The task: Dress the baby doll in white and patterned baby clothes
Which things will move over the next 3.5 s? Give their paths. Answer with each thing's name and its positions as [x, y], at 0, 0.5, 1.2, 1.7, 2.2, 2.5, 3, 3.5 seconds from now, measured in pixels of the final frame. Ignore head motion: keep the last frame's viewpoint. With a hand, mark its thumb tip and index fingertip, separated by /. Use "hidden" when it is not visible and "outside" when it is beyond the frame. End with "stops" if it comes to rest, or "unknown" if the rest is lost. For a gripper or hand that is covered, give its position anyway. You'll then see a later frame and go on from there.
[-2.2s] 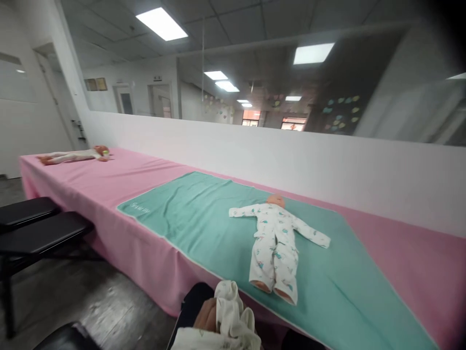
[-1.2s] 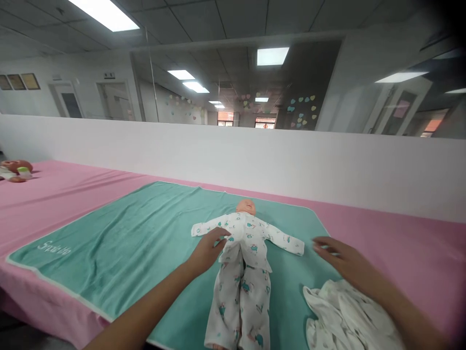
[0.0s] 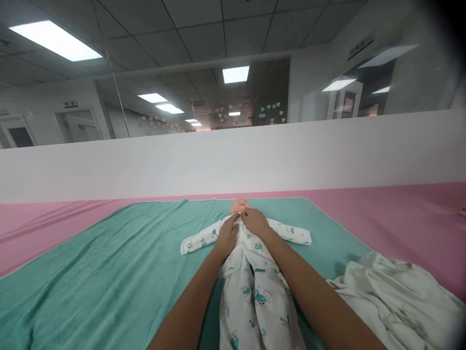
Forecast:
left hand: [237, 225]/[239, 214] [237, 226]/[244, 222] [238, 236]/[244, 228] [239, 234]/[246, 228] [237, 241]/[245, 243] [242, 244]/[248, 243] [243, 245]/[248, 246] [247, 249]/[249, 252]
right hand: [245, 213]/[246, 219] [242, 223]/[247, 228] [251, 236]/[257, 241] [250, 231]/[254, 233] [240, 256]/[256, 255] [249, 253]/[254, 259] [253, 247]/[256, 250] [253, 240]/[258, 246]

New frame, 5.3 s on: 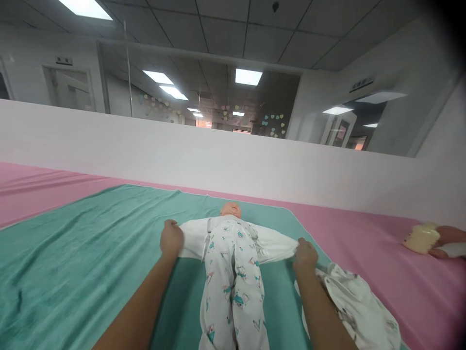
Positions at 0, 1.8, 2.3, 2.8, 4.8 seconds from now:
patterned baby top: [234, 238] [211, 245] [231, 243] [252, 248] hidden
baby doll in patterned pants: [232, 256] [236, 233] [236, 243] [238, 250] [231, 245]
left hand: [177, 230]/[177, 223] [194, 234]/[200, 223] [194, 233]/[194, 231] [206, 231]/[212, 220] [262, 242]/[260, 234]
right hand: [301, 239]/[302, 245] [220, 222]/[217, 217] [232, 222]/[227, 216] [274, 230]/[273, 235] unknown

